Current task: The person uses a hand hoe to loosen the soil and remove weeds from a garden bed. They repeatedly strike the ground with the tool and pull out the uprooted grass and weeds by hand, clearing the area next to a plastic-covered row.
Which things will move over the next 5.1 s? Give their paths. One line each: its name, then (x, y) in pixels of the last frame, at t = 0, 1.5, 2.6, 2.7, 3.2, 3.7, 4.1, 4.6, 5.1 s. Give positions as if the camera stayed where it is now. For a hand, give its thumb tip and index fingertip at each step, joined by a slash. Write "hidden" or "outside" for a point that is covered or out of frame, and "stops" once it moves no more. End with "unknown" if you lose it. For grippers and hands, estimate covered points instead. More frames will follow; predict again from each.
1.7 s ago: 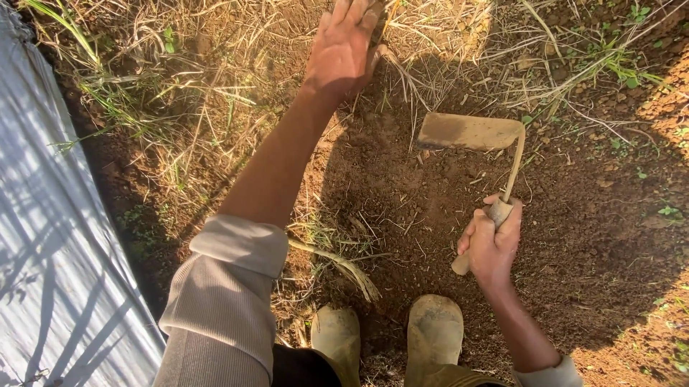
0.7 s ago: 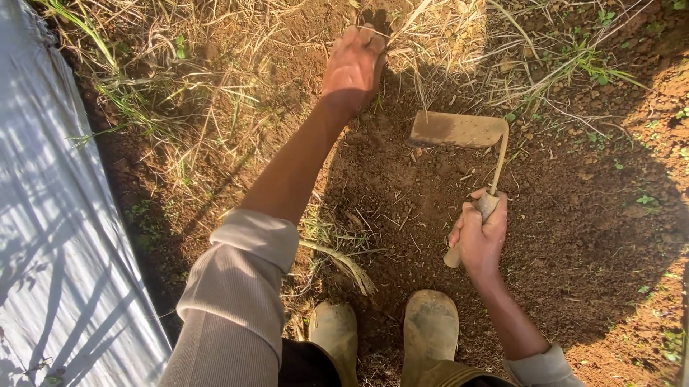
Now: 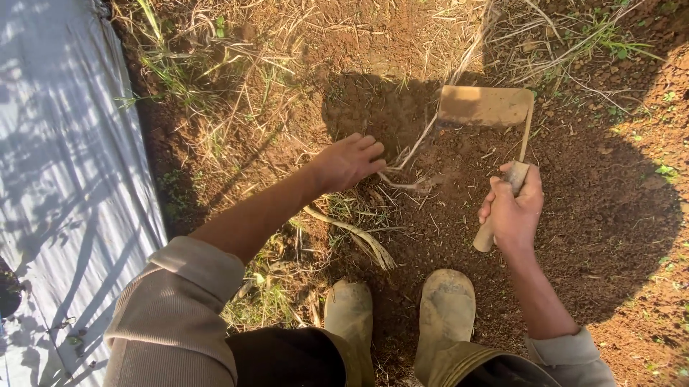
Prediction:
hand hoe with wooden handle: (508, 112) (507, 11) (480, 32) (470, 54) (461, 18) (438, 105) (450, 23) (417, 159) (534, 128)
thin branching dry stems: (422, 140) (414, 156) (414, 156) (414, 156) (414, 156) (414, 156) (414, 156) (426, 169) (434, 183)
left hand: (365, 163)/(376, 166) (371, 80)/(383, 62) (362, 65)/(370, 53) (347, 59)/(360, 24) (385, 80)/(385, 79) (387, 146)/(388, 142) (383, 167)/(381, 163) (392, 213)/(412, 185) (387, 223)/(403, 199)
right hand: (499, 182)/(501, 168) (490, 87)/(496, 79) (457, 97)/(465, 93) (452, 120)/(460, 117) (450, 82)/(457, 69) (437, 158)/(438, 155) (446, 80)/(446, 73) (416, 213)/(417, 212) (510, 198)/(519, 193)

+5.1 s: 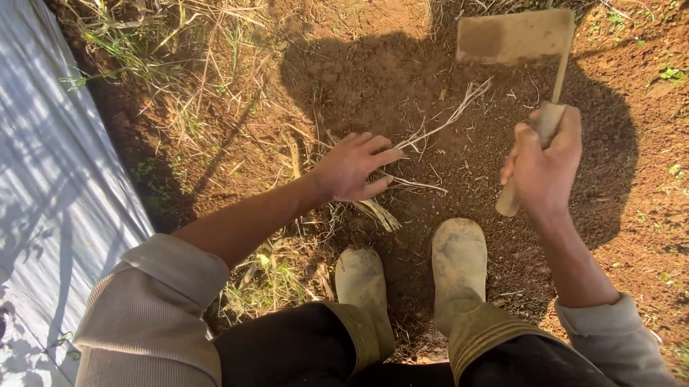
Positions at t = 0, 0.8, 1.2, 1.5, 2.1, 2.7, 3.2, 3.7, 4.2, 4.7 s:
hand hoe with wooden handle: (540, 43) outside outside outside outside outside outside outside outside outside
thin branching dry stems: (433, 131) (439, 193) stops
clump of dry grass and green weeds: outside outside outside outside outside outside outside outside outside (508, 3)
left hand: (391, 179)/(404, 152) (406, 166)/(402, 173) (414, 153)/(418, 154) (430, 145)/(434, 145) (515, 108)/(529, 92) outside outside outside (543, 13)/(528, 11) (514, 28)/(508, 32)
right hand: (520, 127)/(530, 120) (651, 74)/(658, 72) (576, 70)/(593, 54) (579, 52)/(600, 35) (662, 48)/(688, 43) outside outside (655, 10)/(673, 2) (638, 27)/(654, 21) (641, 51)/(657, 47)

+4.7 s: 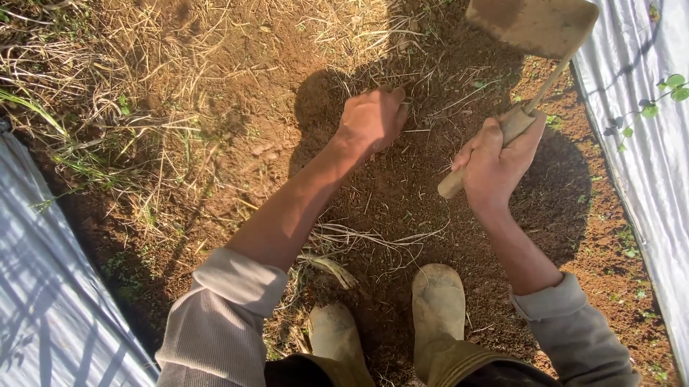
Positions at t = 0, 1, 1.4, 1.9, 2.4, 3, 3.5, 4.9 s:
hand hoe with wooden handle: (551, 39) (502, 77) (492, 51) (582, 21) (521, 28) (480, 61) (452, 35) (414, 103)
clump of dry grass and green weeds: (396, 86) (385, 113) (385, 113) (385, 113) (385, 113) (394, 127) (381, 130) (392, 143)
left hand: (407, 103)/(408, 104) (414, 100)/(400, 68) (408, 107)/(407, 54) (413, 128)/(409, 86) (416, 127)/(410, 86) (402, 152)/(405, 115) (397, 145)/(390, 111) (391, 168)/(392, 137)
right hand: (487, 126)/(496, 123) (468, 154)/(472, 151) (454, 124)/(462, 125) (509, 101)/(516, 98) (481, 106)/(490, 104) (462, 138)/(466, 128) (445, 110)/(446, 102) (420, 168)/(417, 157)

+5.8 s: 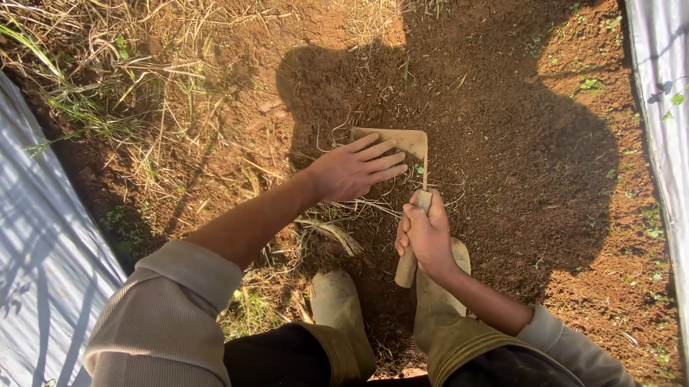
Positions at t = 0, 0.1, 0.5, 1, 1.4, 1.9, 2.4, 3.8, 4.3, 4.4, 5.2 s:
hand hoe with wooden handle: (411, 146) (400, 150) (497, 69) (519, 5) (460, 35) (549, 11) (570, 12) (400, 111) (382, 110) (369, 142) (366, 140)
clump of dry grass and green weeds: (385, 181) (378, 191) (252, 190) stops
left hand: (371, 184)/(404, 169) (361, 193)/(389, 180) (388, 164)/(382, 148) (392, 76)/(399, 71) (394, 74)/(403, 78) (425, 81)/(426, 87) (449, 84)/(448, 81) (349, 206)/(359, 173) (342, 212)/(355, 179) (341, 212)/(355, 175) (336, 215)/(351, 183)
right hand: (408, 206)/(408, 202) (406, 206)/(405, 202) (471, 143)/(476, 132) (479, 94)/(487, 85) (454, 101)/(460, 99) (517, 96)/(529, 92) (533, 98)/(543, 93) (388, 168)/(391, 166) (379, 169)/(379, 167) (372, 194)/(372, 192) (380, 195)/(378, 191)

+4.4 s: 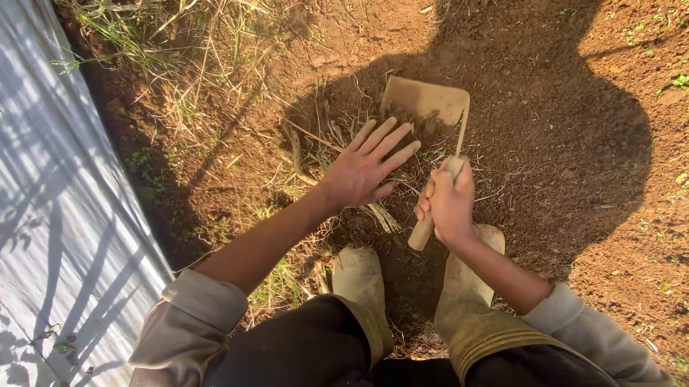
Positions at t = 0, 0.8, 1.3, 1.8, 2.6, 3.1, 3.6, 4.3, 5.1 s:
hand hoe with wooden handle: (446, 110) (440, 108) (469, 112) (489, 78) (490, 70) (491, 70) (480, 71) (471, 80) outside
thin branching dry stems: (405, 191) (405, 191) (405, 191) (405, 191) (349, 169) (237, 186) (237, 186) hidden hidden
thick curved dry stalk: (310, 181) (310, 181) (310, 181) (310, 181) (333, 198) (271, 221) stops
clump of dry grass and green weeds: (347, 131) (347, 131) (347, 131) (347, 131) (287, 180) (259, 199) (259, 199) hidden hidden
left hand: (395, 184)/(419, 145) (388, 187)/(409, 155) (405, 196)/(420, 155) (429, 207)/(448, 169) (333, 193)/(321, 150) (363, 154)/(391, 132) (306, 160)/(315, 155) (301, 174)/(290, 139) (222, 90)/(180, 41)
right hand: (437, 167)/(440, 165) (444, 170)/(444, 165) (454, 174)/(458, 169) (492, 139)/(489, 129) (512, 126)/(508, 115) (512, 130)/(508, 118) (501, 133)/(496, 126) (496, 142)/(492, 135) (309, 44)/(317, 30)

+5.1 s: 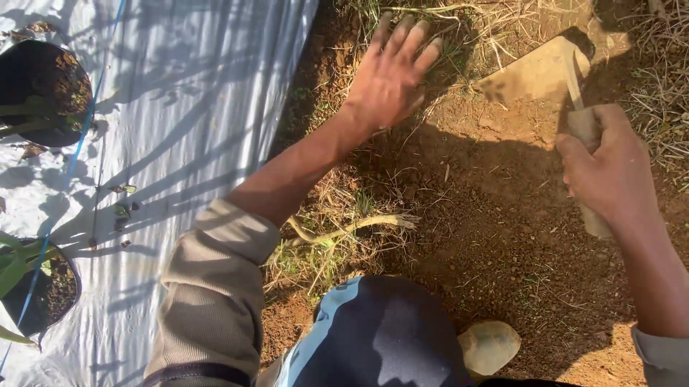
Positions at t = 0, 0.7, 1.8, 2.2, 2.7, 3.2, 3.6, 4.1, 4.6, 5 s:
hand hoe with wooden handle: (551, 77) (518, 27) outside outside outside outside (461, 5) (424, 107) (428, 18) (416, 95)
left hand: (424, 97)/(434, 42) (358, 59)/(363, 27) (372, 65)/(367, 53) (364, 66)/(363, 46) (357, 63)/(358, 46) (351, 95)/(358, 79) (350, 110)/(351, 105) (386, 136)/(371, 113) (390, 168)/(381, 165) (394, 170)/(387, 135)
right hand: (564, 139)/(574, 132) (562, 82)/(573, 55) (439, 42)/(435, 33) (449, 48)/(460, 2) (445, 56)/(456, 26) (475, 41)/(478, 9) (469, 85)/(467, 74) (430, 162)/(428, 154) (442, 82)/(442, 81) (437, 146)/(437, 144)

